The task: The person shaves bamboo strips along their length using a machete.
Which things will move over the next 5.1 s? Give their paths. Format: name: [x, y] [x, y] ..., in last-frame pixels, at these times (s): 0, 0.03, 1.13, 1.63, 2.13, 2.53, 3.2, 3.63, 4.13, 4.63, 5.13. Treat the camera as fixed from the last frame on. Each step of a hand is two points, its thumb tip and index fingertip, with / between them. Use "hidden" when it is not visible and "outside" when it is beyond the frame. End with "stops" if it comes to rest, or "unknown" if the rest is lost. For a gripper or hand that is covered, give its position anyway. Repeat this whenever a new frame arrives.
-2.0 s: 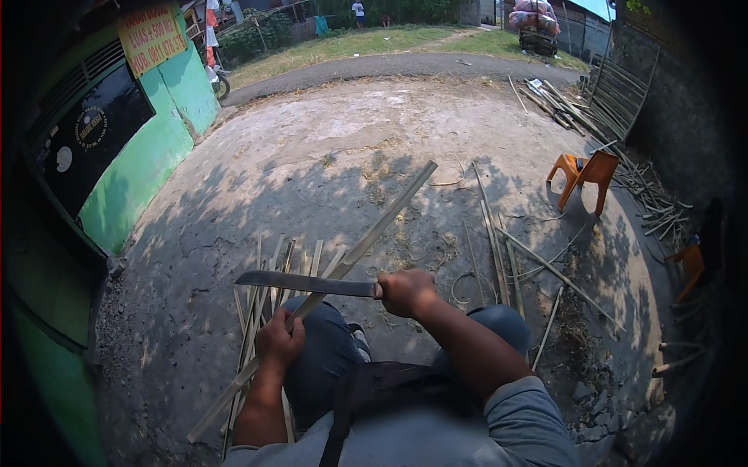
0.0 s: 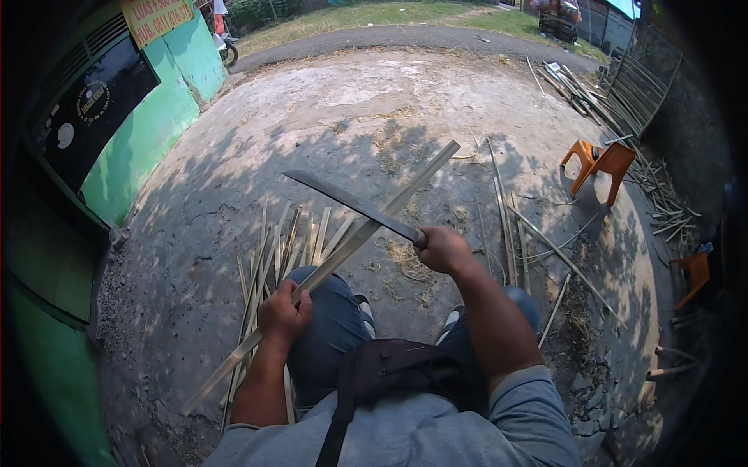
machete: [360, 209] [372, 198] [332, 235] [331, 243] [328, 250] [356, 214] [345, 223] [331, 240] [329, 234] [340, 229] [331, 233]
flat bamboo strip: [330, 266] [330, 266] [330, 252] [327, 255] [326, 256] [323, 261] [321, 262] [326, 252] stops
right hand: [420, 248]/[420, 245] [426, 241]/[426, 238] [406, 253]/[409, 250] [407, 250]/[412, 249] [401, 255]/[406, 254] [420, 242]/[425, 242] [418, 249]/[416, 247] [410, 252]/[413, 250] [408, 249]/[412, 247] [414, 250]/[414, 249] [406, 250]/[408, 250]

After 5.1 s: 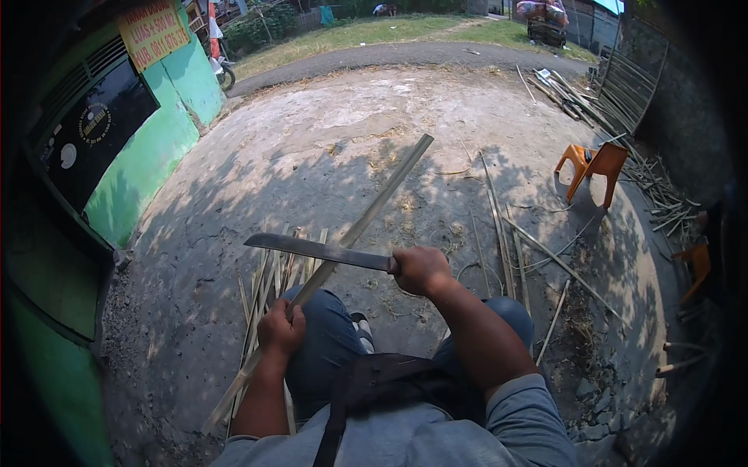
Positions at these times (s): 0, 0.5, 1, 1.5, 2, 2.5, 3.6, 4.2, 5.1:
machete: [326, 252] [325, 251] [319, 269] [322, 264] [341, 233] [344, 226] [342, 224] [325, 267] [352, 231]
right hand: [399, 266]/[401, 267] [396, 267]/[401, 266] [391, 277]/[394, 276] [390, 279]/[393, 277] [403, 260]/[405, 260] [404, 253]/[408, 256] [408, 248]/[412, 250] [399, 270]/[405, 268] [413, 258]/[422, 242]

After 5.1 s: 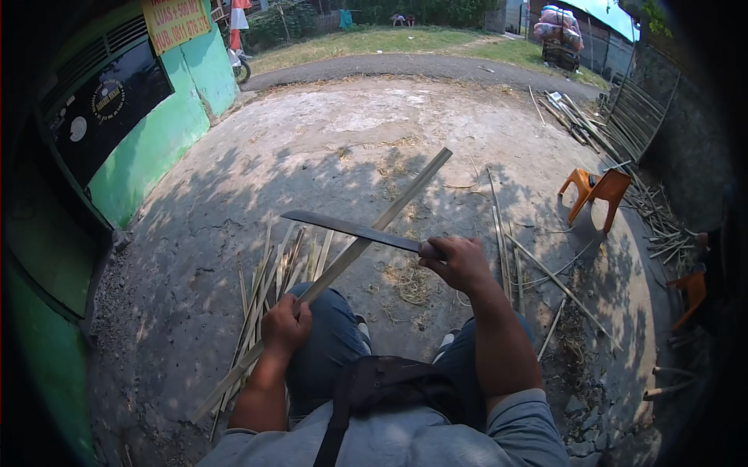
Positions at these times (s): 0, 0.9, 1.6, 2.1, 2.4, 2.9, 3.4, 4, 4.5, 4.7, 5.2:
machete: [365, 232] [343, 258] [347, 253] [339, 258] [348, 251] [368, 241] [369, 228] [357, 233] [375, 213] [334, 243] [337, 246]
flat bamboo strip: [328, 277] [324, 282] [323, 288] [324, 287] [322, 289] [322, 293] [324, 290] [328, 283] [327, 284] [327, 273] [321, 279]
right hand: [422, 264]/[431, 249] [403, 279]/[409, 265] [400, 276]/[406, 265] [396, 277]/[404, 268] [399, 274]/[406, 264] [411, 263]/[418, 256] [413, 258]/[421, 253] [406, 264]/[413, 248] [420, 251]/[429, 237] [402, 269]/[408, 250] [400, 271]/[412, 257]

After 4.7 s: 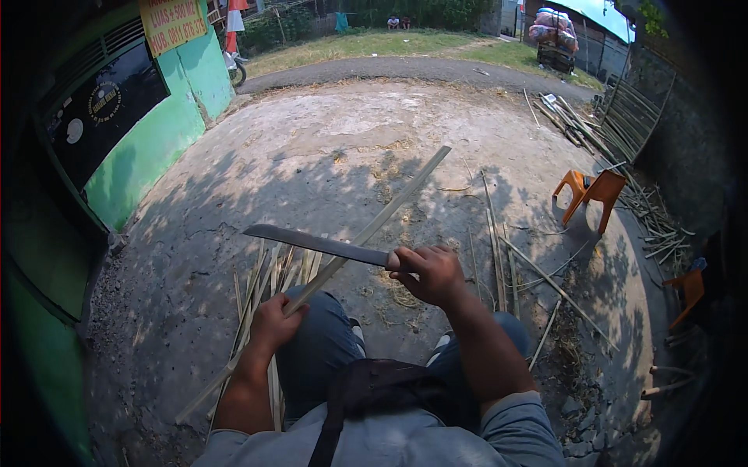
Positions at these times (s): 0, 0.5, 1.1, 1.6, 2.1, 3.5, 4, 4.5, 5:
machete: [327, 246] [331, 250] [323, 262] [336, 246] [339, 243] [314, 274] [314, 277] [317, 274] [318, 266]
right hand: [396, 272]/[402, 253] [393, 275]/[406, 260] [392, 285]/[401, 274] [399, 268]/[410, 268] [402, 268]/[410, 268] [380, 279]/[393, 282] [380, 280]/[392, 280] [384, 280]/[395, 279] [386, 277]/[397, 279]

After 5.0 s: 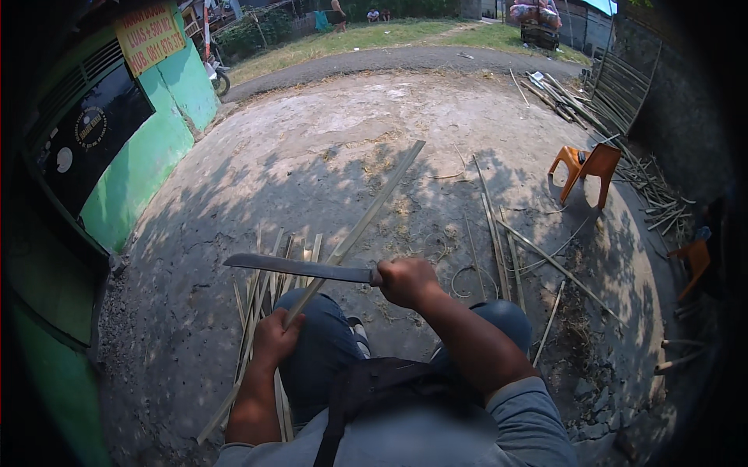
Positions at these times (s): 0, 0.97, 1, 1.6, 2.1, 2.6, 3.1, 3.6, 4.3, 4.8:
machete: [310, 270] [324, 235] [316, 248] [319, 246] [354, 204] [384, 177] [363, 192] [323, 254] [352, 208] [510, 170]
flat bamboo strip: [318, 281] [320, 280] [320, 276] [321, 277] [323, 275] [322, 278] [321, 275] [318, 276] [314, 276] [245, 287]
right hand: [380, 274]/[391, 275] [391, 259]/[398, 259] [385, 265]/[393, 265] [390, 264]/[398, 263] [413, 240]/[422, 242] [425, 230]/[432, 232] [422, 232]/[429, 234] [397, 256]/[407, 256] [422, 238]/[431, 238] [486, 217]/[490, 223]

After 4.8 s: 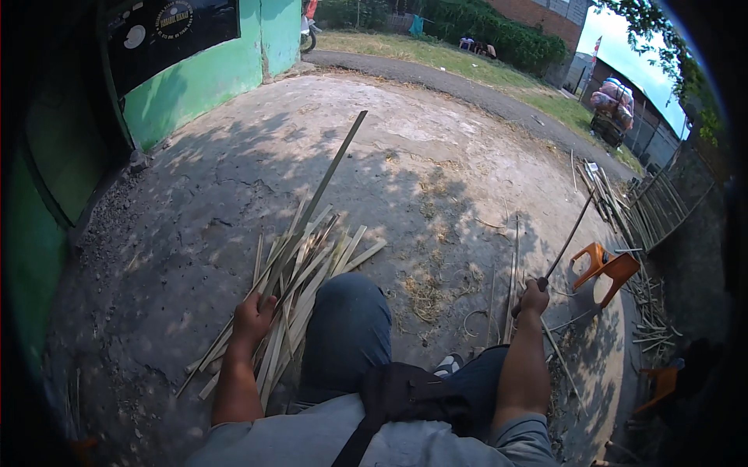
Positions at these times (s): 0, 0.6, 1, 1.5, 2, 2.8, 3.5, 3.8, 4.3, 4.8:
machete: [565, 248] [581, 316] [504, 395] [505, 427] [495, 426] [504, 395] [502, 410] [509, 420] [575, 383] [560, 324]
flat bamboo strip: [290, 245] [258, 299] [268, 294] hidden hidden hidden hidden hidden hidden hidden
thin bamboo strip: [511, 318] [511, 318] [511, 318] [511, 318] [511, 318] [511, 318] [511, 318] [514, 350] [541, 324] [455, 279]
left hand: [276, 296]/[266, 301] [259, 323]/[242, 313] [273, 371]/[267, 371] [272, 352]/[268, 350] [274, 363]/[269, 358] [258, 367]/[254, 368] [279, 369]/[273, 372] [288, 358]/[284, 362] [305, 310]/[304, 311] [352, 250]/[349, 218]
right hand: [530, 276]/[531, 282] [551, 358]/[555, 361] [490, 434]/[492, 436] [479, 449]/[483, 451] [467, 453]/[473, 454] [487, 423]/[491, 421] [490, 436]/[491, 442] [498, 448]/[500, 450] [545, 431]/[550, 431] [556, 397]/[561, 391]

